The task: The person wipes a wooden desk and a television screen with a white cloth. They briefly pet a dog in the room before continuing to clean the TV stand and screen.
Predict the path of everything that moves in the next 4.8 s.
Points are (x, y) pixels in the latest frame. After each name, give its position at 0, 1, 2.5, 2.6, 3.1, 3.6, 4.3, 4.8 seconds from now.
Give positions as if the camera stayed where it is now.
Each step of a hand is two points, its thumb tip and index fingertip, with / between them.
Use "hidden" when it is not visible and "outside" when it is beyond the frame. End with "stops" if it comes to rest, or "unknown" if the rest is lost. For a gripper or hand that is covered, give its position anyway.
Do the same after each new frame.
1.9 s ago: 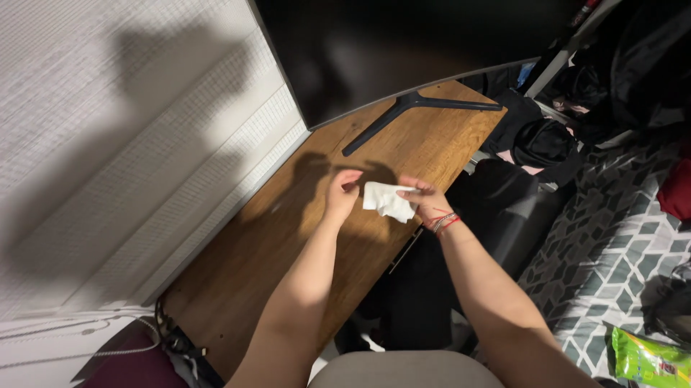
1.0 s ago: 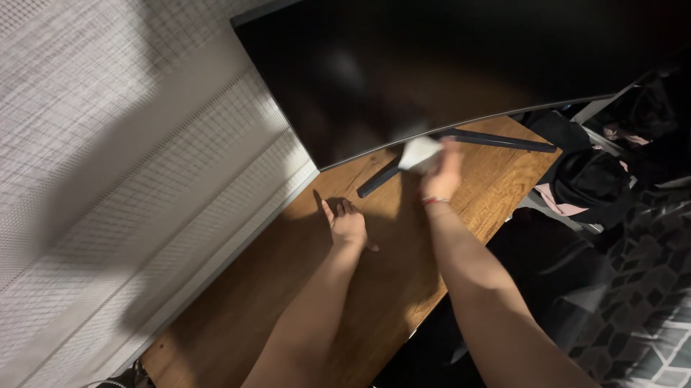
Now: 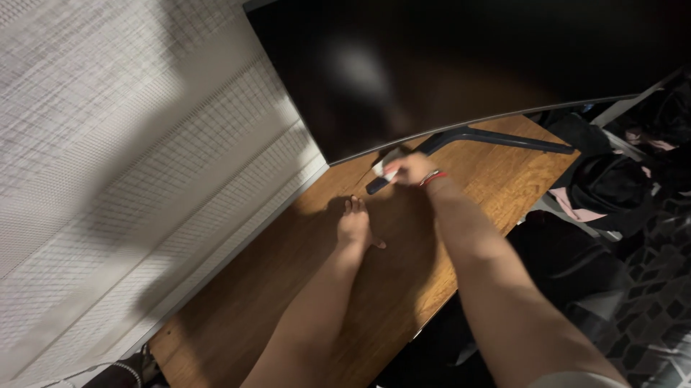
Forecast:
white cleaning cloth: (387, 166) (390, 187) (451, 198) (450, 196) (445, 205) stops
left hand: (382, 249)/(357, 197) (386, 247)/(357, 197) (388, 248)/(362, 197) (387, 248)/(361, 196) (384, 249)/(359, 197) (382, 250)/(358, 198) (373, 238)/(353, 191) (607, 348)/(606, 318)
right hand: (391, 181)/(386, 170) (400, 207)/(386, 199) (455, 195)/(459, 185) (449, 191)/(455, 184) (427, 154)/(432, 150) (417, 141)/(426, 135) (425, 197)/(427, 196) (596, 348)/(602, 350)

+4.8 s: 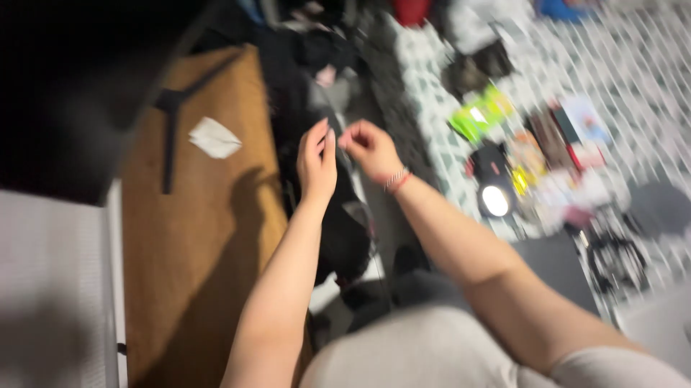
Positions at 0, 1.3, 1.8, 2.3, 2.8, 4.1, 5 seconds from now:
white cleaning cloth: (215, 138) (215, 138) (215, 138) (215, 138) (215, 138) (195, 103) (234, 44)
left hand: (332, 134)/(326, 120) (450, 179)/(467, 186) (432, 179)/(443, 181) (289, 185)/(301, 178) (217, 239)/(224, 227) (206, 166)/(212, 163) (251, 114)/(252, 119)
right hand: (341, 140)/(345, 138) (510, 196)/(509, 198) (478, 185)/(486, 173) (340, 166)/(336, 159) (253, 193)/(249, 189) (234, 148)/(206, 129) (286, 96)/(241, 95)

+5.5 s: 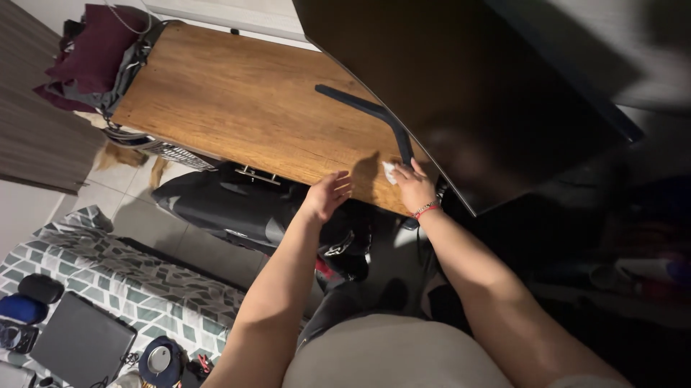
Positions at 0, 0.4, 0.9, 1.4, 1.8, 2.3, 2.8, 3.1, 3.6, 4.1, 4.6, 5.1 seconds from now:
white cleaning cloth: (392, 171) (406, 162) (394, 137) (410, 186) (414, 215) (402, 172) (381, 121) (372, 105) (391, 126) (348, 96) (348, 99) (401, 132)
left hand: (336, 172)/(347, 172) (346, 169)/(357, 169) (340, 177)/(351, 177) (344, 176)/(351, 174) (335, 181)/(342, 179) (350, 190)/(352, 181) (345, 151)/(350, 149) (353, 139)/(352, 135) (401, 153)/(399, 122) (355, 119)/(348, 91) (347, 103)/(350, 102) (399, 125)/(407, 121)
right hand: (404, 183)/(392, 177) (381, 191)/(405, 159) (375, 166)/(401, 134) (397, 222)/(410, 182) (416, 251)/(410, 216) (374, 204)/(401, 166) (360, 148)/(391, 113) (360, 143)/(376, 102) (394, 155)/(415, 132) (391, 153)/(412, 128) (374, 160)/(388, 138) (378, 158)/(390, 136)

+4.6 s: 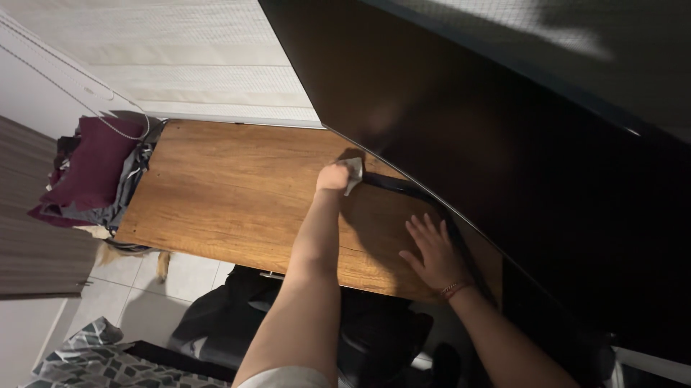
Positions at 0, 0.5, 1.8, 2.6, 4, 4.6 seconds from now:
white cleaning cloth: (352, 174) (415, 199) (380, 196) (441, 280) (417, 266) (437, 273)
left hand: (351, 175)/(353, 172) (411, 190)/(418, 183) (394, 201)/(389, 183) (441, 280)/(442, 270) (383, 260)/(401, 263) (364, 250)/(381, 251)
right hand: (398, 251)/(408, 220) (401, 248)/(409, 219) (433, 282)/(439, 249) (459, 269)/(456, 247) (413, 272)/(420, 266) (432, 276)/(444, 270)

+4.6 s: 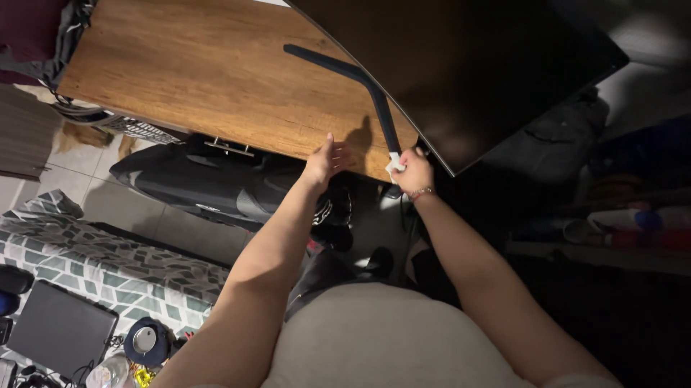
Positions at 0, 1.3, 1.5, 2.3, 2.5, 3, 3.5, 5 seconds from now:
white cleaning cloth: (395, 165) (391, 132) (395, 154) (668, 114) (566, 15) outside outside (546, 25)
left hand: (330, 135)/(347, 143) (321, 127)/(339, 135) (328, 123)/(346, 131) (405, 53)/(415, 47) (402, 28)/(414, 23) outside outside (472, 47)/outside
right hand: (391, 168)/(402, 162) (390, 133)/(393, 128) (395, 152)/(398, 148) (679, 106)/(690, 99) outside/(591, 10) outside outside (556, 14)/(562, 1)

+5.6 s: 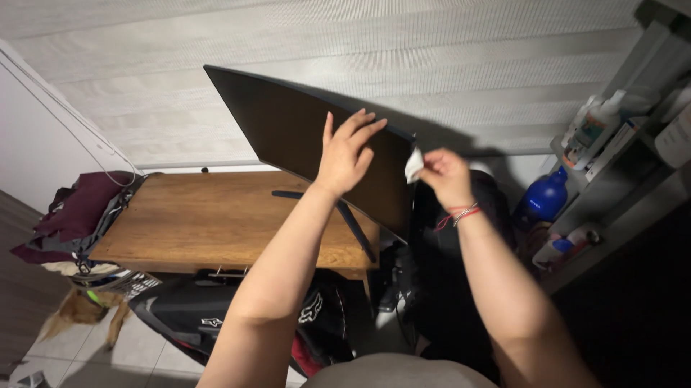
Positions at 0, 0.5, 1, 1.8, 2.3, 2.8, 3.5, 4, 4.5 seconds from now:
white cleaning cloth: (413, 165) (417, 160) (411, 238) (396, 240) (393, 256) (390, 238) (347, 217) (318, 202) (288, 182)
left hand: (367, 151)/(383, 122) (369, 149)/(389, 120) (367, 150)/(390, 120) (384, 246)/(379, 241) (381, 253)/(384, 250) (383, 232)/(392, 229) (344, 212)/(349, 205) (313, 198)/(319, 192) (283, 181)/(288, 175)
right hand: (417, 170)/(421, 159) (419, 167)/(420, 157) (412, 237)/(411, 230) (415, 240)/(398, 233) (448, 214)/(438, 217) (464, 187)/(436, 188) (352, 247)/(353, 242) (334, 245)/(333, 237) (322, 228)/(321, 224)

